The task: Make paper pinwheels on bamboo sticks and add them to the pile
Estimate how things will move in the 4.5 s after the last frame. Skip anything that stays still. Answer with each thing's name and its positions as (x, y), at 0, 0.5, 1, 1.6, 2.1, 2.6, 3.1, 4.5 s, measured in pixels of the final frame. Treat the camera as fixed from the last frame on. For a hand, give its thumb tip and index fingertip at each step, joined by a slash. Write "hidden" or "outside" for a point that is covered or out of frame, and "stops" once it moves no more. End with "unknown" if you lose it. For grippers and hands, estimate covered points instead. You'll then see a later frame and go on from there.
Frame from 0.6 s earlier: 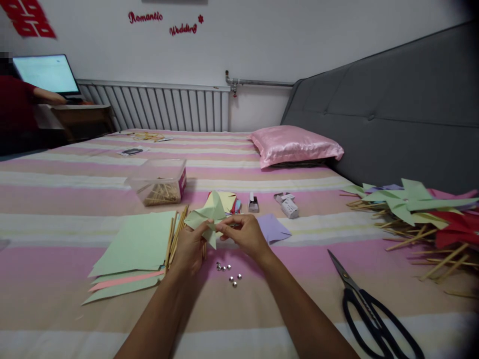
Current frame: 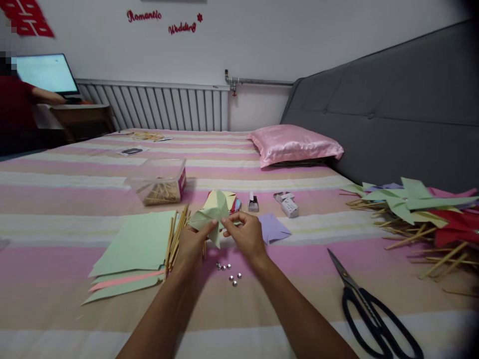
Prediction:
light green paper pinwheel: (215, 217) (216, 217) (219, 218) (231, 232) (226, 231) (209, 222) (209, 218) (214, 213)
left hand: (218, 219)/(216, 216) (218, 220)/(215, 217) (220, 220)/(217, 214) (230, 230)/(227, 233) (227, 230)/(222, 230) (211, 221)/(209, 220) (213, 221)/(209, 223) (216, 221)/(214, 223)
right hand: (222, 217)/(224, 224) (221, 219)/(224, 225) (222, 218)/(239, 205) (234, 231)/(235, 207) (229, 224)/(235, 202) (225, 238)/(216, 229) (214, 233)/(213, 234) (220, 224)/(222, 227)

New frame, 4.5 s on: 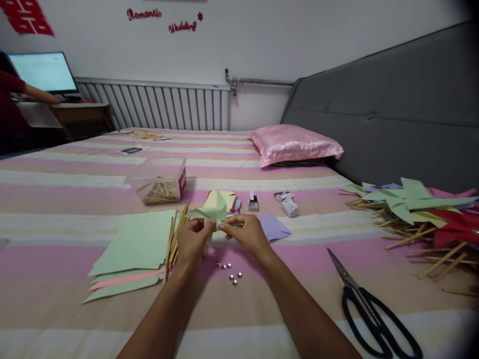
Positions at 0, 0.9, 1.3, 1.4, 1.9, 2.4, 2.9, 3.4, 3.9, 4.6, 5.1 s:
light green paper pinwheel: (214, 212) (193, 212) (205, 215) (206, 215) (215, 216) (214, 215) (215, 214) (215, 214) (217, 214) (219, 219) (222, 218)
silver thumbtack: hidden hidden (223, 247) (225, 242) (225, 222) (217, 225) (217, 224) (218, 223) hidden hidden hidden
left hand: (216, 220)/(214, 222) (194, 216)/(191, 219) (204, 219)/(202, 222) (205, 220)/(203, 223) (215, 223)/(213, 225) (218, 222)/(215, 224) (218, 223)/(216, 225) (219, 224)/(217, 225) (220, 223)/(217, 223) (221, 225)/(216, 228) (226, 228)/(219, 228)
right hand: (220, 224)/(223, 226) (222, 268)/(213, 267) (230, 248)/(219, 250) (231, 244)/(223, 242) (226, 224)/(226, 222) (218, 225)/(216, 222) (218, 223)/(218, 221) (219, 223)/(219, 222) (218, 223)/(226, 205) (218, 224)/(217, 219) (220, 224)/(218, 218)

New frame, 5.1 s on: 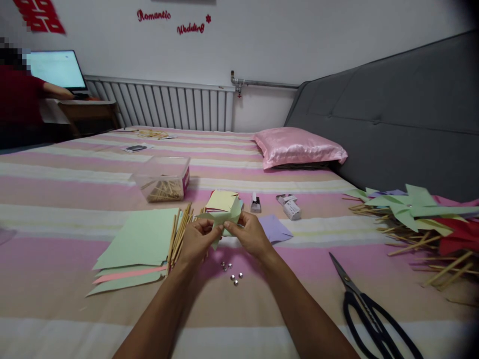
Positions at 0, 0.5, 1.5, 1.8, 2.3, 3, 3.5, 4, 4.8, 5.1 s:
light green paper pinwheel: (225, 217) (233, 211) (233, 211) (238, 209) (233, 216) (228, 218) stops
bamboo stick: hidden hidden (180, 226) (199, 214) (212, 216) (212, 223) stops
left hand: (229, 228)/(222, 228) (186, 218)/(181, 221) (185, 226)/(184, 230) (201, 219)/(200, 223) (210, 224)/(211, 223) (209, 224)/(208, 227) stops
right hand: (223, 223)/(222, 217) (232, 216)/(232, 211) (233, 216)/(232, 210) (239, 212)/(236, 209) (237, 216)/(235, 212) (237, 217)/(237, 215) (237, 217)/(238, 216) (237, 219)/(238, 218) stops

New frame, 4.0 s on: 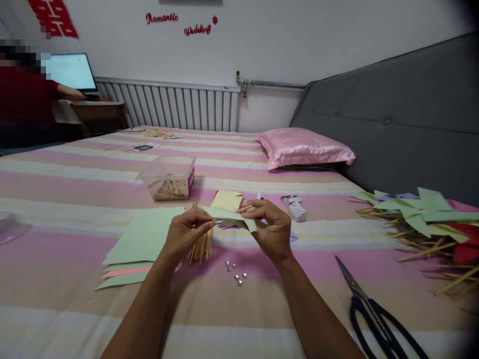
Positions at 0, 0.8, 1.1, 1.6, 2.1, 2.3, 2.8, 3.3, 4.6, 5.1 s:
light green paper pinwheel: (233, 216) (232, 218) (232, 218) (233, 218) (236, 217) (236, 217) (241, 203) (245, 201) (244, 201) (239, 196)
left hand: (215, 222)/(213, 225) (213, 221)/(211, 225) (213, 221)/(212, 224) (212, 222)/(211, 224) (215, 223)/(215, 223) (217, 224)/(216, 224) (220, 224)/(219, 222) (224, 224)/(224, 223) (223, 223)/(220, 224) (220, 221)/(218, 222)
right hand: (242, 219)/(244, 218) (242, 220)/(245, 220) (242, 220)/(244, 221) (243, 219)/(245, 219) (247, 217)/(246, 219) (246, 217)/(246, 218) (262, 198)/(266, 192) (249, 205)/(259, 195) (262, 199)/(267, 194) (251, 208)/(259, 199)

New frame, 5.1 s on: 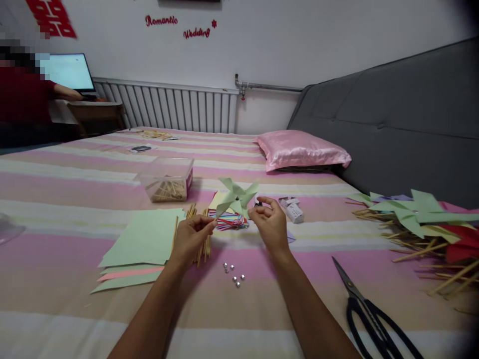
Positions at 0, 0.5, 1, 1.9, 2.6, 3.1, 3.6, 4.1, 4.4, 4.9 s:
light green paper pinwheel: (237, 197) (237, 199) (239, 202) (243, 213) (242, 208) (240, 205) stops
silver thumbtack: (237, 197) (237, 198) (239, 202) (243, 212) (242, 209) (240, 205) stops
right hand: (249, 210)/(257, 200) (248, 209)/(266, 189) (246, 211)/(248, 210) (259, 214)/(252, 207) (250, 218)/(253, 213) (245, 216)/(253, 211) (245, 215)/(254, 209) (242, 217)/(250, 214) (243, 218)/(250, 213) (246, 216)/(247, 212)

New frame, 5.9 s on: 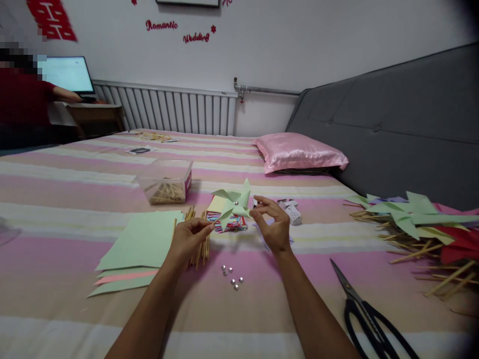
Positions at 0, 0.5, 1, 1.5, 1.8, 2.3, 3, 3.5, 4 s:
light green paper pinwheel: (237, 203) (244, 214) (238, 203) (232, 189) (223, 206) (237, 236) outside outside outside
bamboo stick: (217, 220) (222, 227) (218, 220) (217, 214) (213, 237) (222, 266) (458, 261) outside outside
silver thumbtack: (237, 202) (244, 213) (238, 202) (232, 189) (223, 206) (237, 236) hidden hidden hidden
left hand: (217, 226)/(215, 227) (220, 231)/(219, 232) (217, 226)/(215, 228) (217, 224)/(216, 221) (212, 247)/(212, 243) (212, 293)/(217, 286) outside/(219, 333) outside/(222, 329) (224, 355)/(221, 327)
right hand: (252, 211)/(251, 212) (268, 202)/(258, 205) (260, 206)/(251, 208) (265, 204)/(269, 206) (237, 229)/(239, 228) (214, 282)/(212, 275) (456, 260)/(443, 249) outside outside

